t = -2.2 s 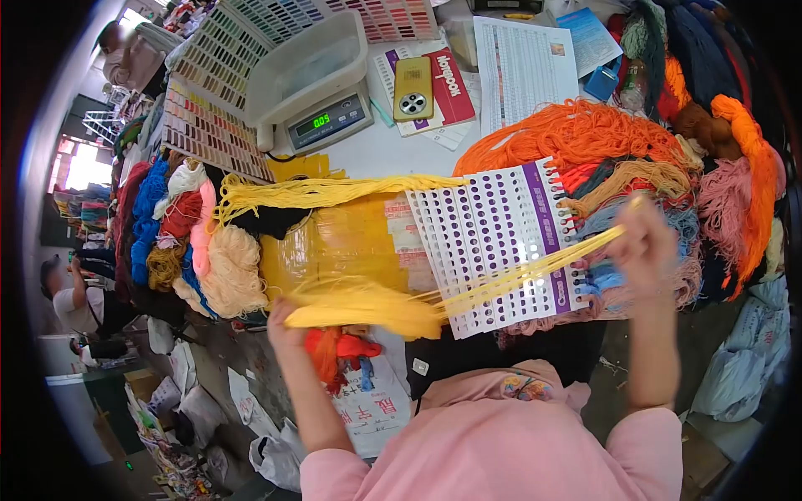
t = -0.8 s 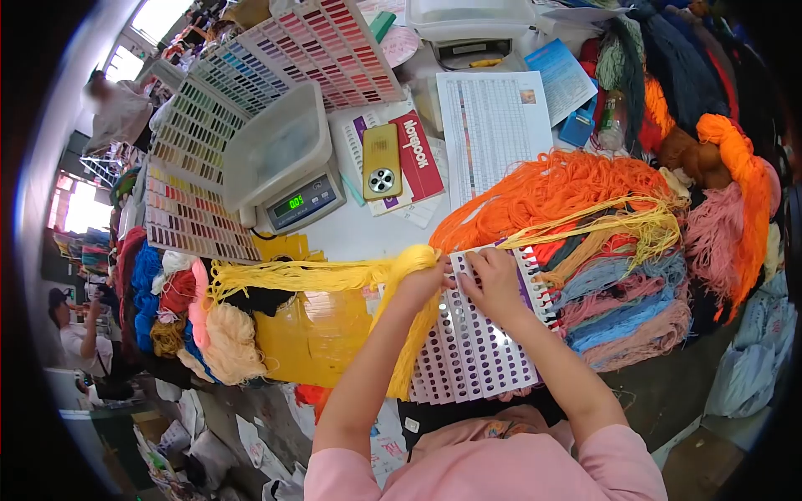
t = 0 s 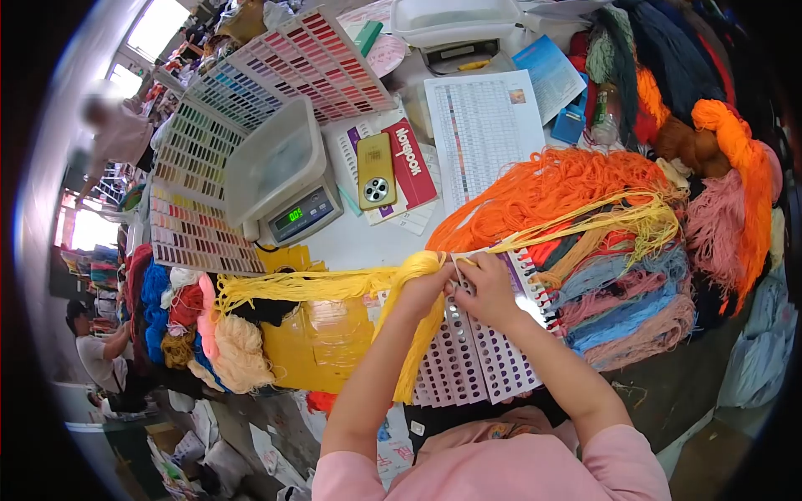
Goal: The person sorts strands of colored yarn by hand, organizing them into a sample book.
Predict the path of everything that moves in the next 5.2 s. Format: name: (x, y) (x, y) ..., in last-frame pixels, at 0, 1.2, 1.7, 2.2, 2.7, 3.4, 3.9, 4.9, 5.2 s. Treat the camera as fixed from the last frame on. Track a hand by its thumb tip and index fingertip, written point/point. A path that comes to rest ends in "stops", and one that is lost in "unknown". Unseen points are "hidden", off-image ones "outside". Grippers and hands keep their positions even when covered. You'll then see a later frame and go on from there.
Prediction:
yellow yarn skein: (414, 288) (319, 348) (354, 390) (373, 413) (380, 422) (383, 423) (386, 425) (375, 416) (359, 388)
bunch of yellow yarn strands: (583, 220) (353, 282) hidden hidden hidden hidden hidden hidden hidden
bunch of yellow yarn strands: hidden hidden hidden hidden hidden hidden hidden (414, 401) (502, 359)
left hand: (453, 264)/(454, 267) (267, 287)/(272, 296) (343, 361)/(378, 347) (374, 395)/(412, 375) (380, 407)/(418, 377) (371, 404)/(418, 379) (369, 400)/(424, 385) (371, 399)/(384, 397) (277, 399)/(275, 398)
right hand: (458, 292)/(461, 265) (457, 278)/(464, 258) (445, 320)/(450, 310) (417, 402)/(411, 404) (410, 412)/(404, 411) (413, 411)/(406, 409) (416, 425)/(408, 420) (424, 406)/(420, 400) (631, 288)/(637, 303)

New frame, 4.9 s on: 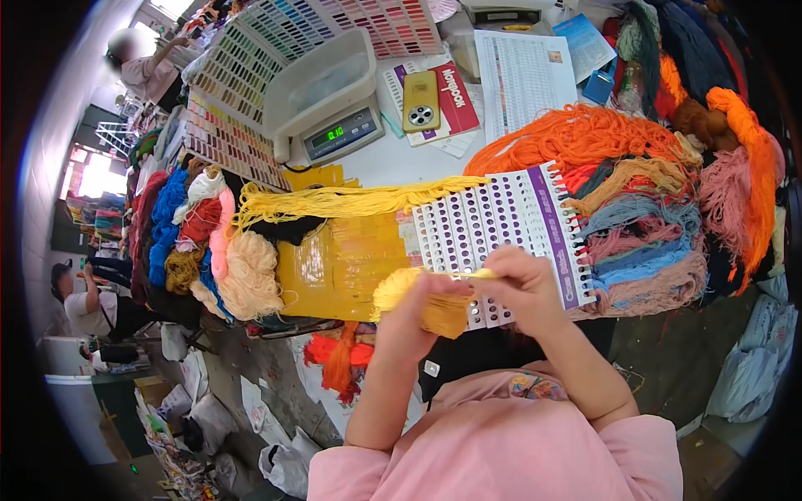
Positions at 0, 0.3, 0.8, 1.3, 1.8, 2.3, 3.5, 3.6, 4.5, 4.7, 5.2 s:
yellow yarn skein: (420, 301) (372, 323) (439, 237) (468, 199) (462, 202) (459, 206) (288, 275) (295, 285) (416, 322) (419, 324) (426, 327)
bunch of yellow yarn strands: (470, 276) (549, 253) (642, 158) (624, 156) (626, 160) (626, 161) (353, 197) hidden hidden hidden hidden
left hand: (418, 278)/(433, 277) (283, 328)/(280, 327) (454, 176)/(461, 175) (503, 186)/(508, 187) (488, 166)/(488, 168) (489, 168)/(486, 182) (226, 208)/(230, 201) (263, 237)/(272, 226) (427, 298)/(461, 280) (425, 300)/(461, 284) (430, 305)/(463, 294)
right hand: (482, 280)/(477, 274) (663, 184)/(668, 199) (542, 154)/(542, 158) (517, 190)/(522, 175) (523, 190)/(524, 169) (510, 198)/(517, 175) (509, 192)/(516, 177) (509, 192)/(517, 174) (459, 313)/(451, 311) (466, 312)/(459, 313) (480, 305)/(467, 302)

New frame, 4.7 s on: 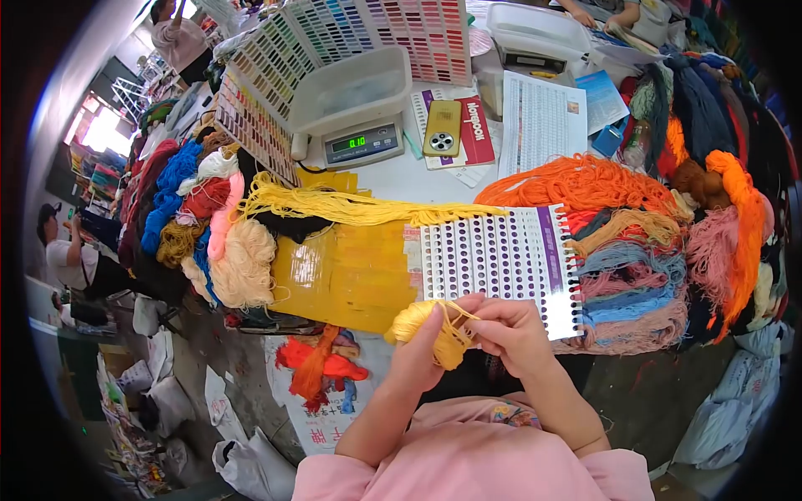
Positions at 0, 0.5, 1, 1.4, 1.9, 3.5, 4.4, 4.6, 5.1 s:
yellow yarn skein: (429, 329) (436, 333) (441, 334) (440, 337) (434, 337) (428, 316) (411, 270) (458, 225) (488, 217)
bunch of yellow yarn strands: hidden hidden hidden hidden hidden (476, 298) (651, 205) (634, 206) (638, 204)
left hand: (439, 306)/(472, 298) (442, 312)/(472, 307) (435, 309)/(481, 303) (437, 306)/(485, 305) (430, 310)/(472, 307) (425, 302)/(447, 294) (418, 210)/(423, 209) (513, 209)/(512, 215) (536, 217)/(530, 224)
right hand: (475, 323)/(468, 323) (489, 317)/(477, 313) (490, 321)/(482, 323) (482, 332)/(470, 327) (487, 333)/(474, 330) (497, 308)/(491, 304) (573, 199)/(573, 203) (536, 224)/(543, 220) (556, 221)/(561, 214)

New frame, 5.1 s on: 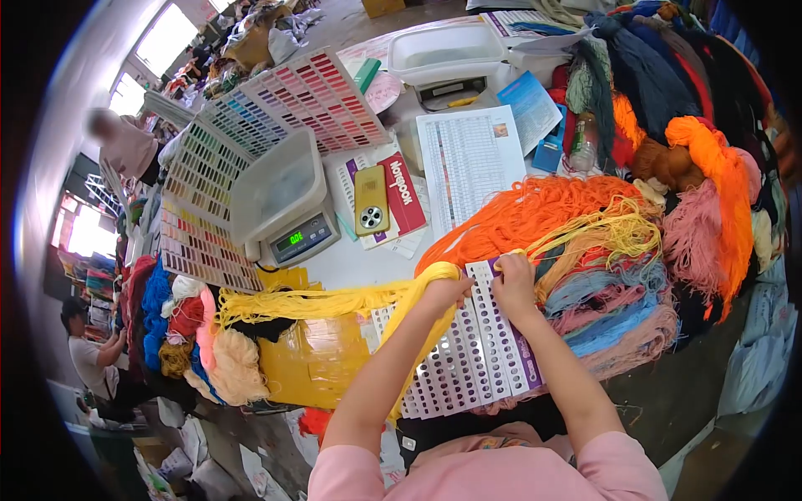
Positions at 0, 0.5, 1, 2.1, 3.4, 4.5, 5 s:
yellow yarn skein: (424, 294) (423, 298) (425, 296) (425, 312) (364, 402) (373, 416) (377, 419)
bunch of yellow yarn strands: (589, 228) (591, 229) (586, 231) (581, 247) hidden hidden hidden
left hand: (474, 280)/(469, 289) (469, 286)/(465, 292) (469, 278)/(468, 279) (452, 280)/(449, 282) (365, 382)/(394, 369) (367, 396)/(404, 383) (366, 398)/(409, 380)
right hand: (498, 276)/(501, 267) (491, 282)/(499, 270) (475, 296)/(476, 277) (478, 284)/(481, 269) (392, 391)/(386, 393) (416, 399)/(405, 398) (413, 409)/(407, 409)

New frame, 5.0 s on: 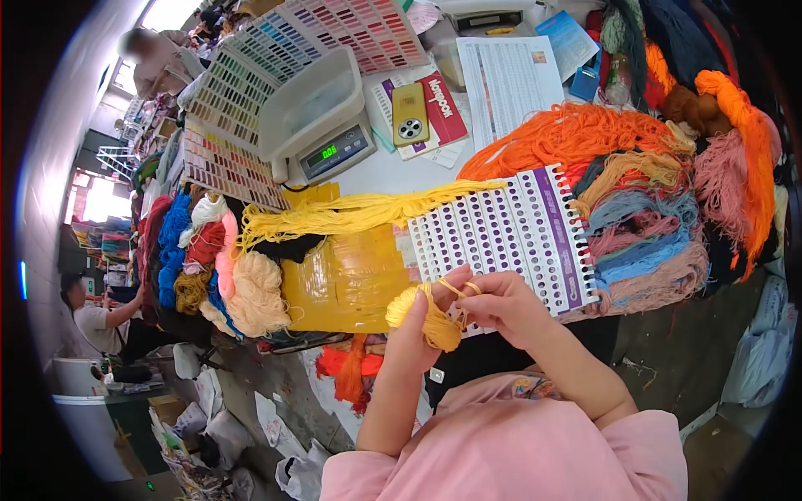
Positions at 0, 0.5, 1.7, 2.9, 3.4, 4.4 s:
yellow yarn skein: (425, 317) (430, 315) (407, 254) (501, 189) (482, 206) (313, 409)
white and purple perforated sample book: (500, 245) (500, 245) (500, 245) (521, 262) (516, 261) (500, 254)
bunch of yellow yarn strands: hidden (466, 295) (653, 142) (632, 149) (616, 160) hidden
left hand: (415, 288)/(460, 273) (418, 288)/(467, 281) (397, 193)/(403, 191) (513, 173)/(514, 175) (492, 173)/(491, 180) (276, 388)/(276, 401)
right hand: (469, 301)/(460, 302) (461, 315)/(452, 314) (567, 153)/(568, 154) (542, 192)/(543, 176) (536, 191)/(540, 172) (375, 423)/(370, 416)

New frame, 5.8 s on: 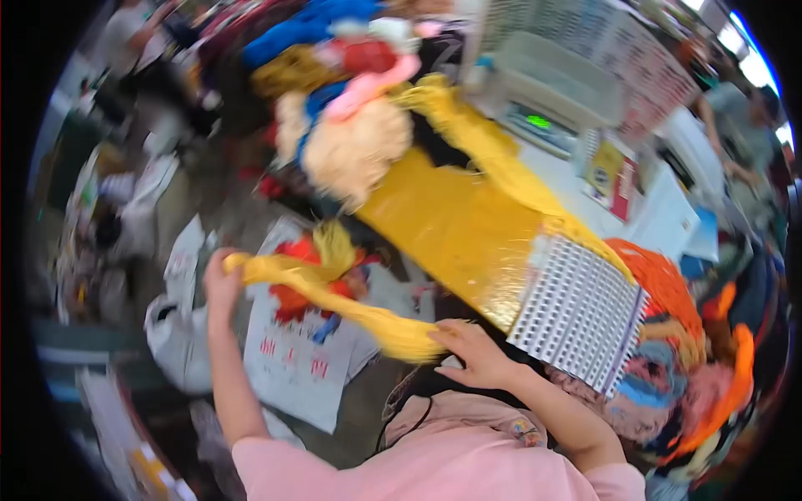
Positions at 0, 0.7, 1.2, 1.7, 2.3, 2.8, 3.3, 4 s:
yellow yarn skein: (338, 301) (401, 313) (436, 318) stops
bright orange yarn skein: (724, 401) (724, 401) (738, 384) (713, 341) (572, 335) (568, 358) (572, 348) (564, 322)

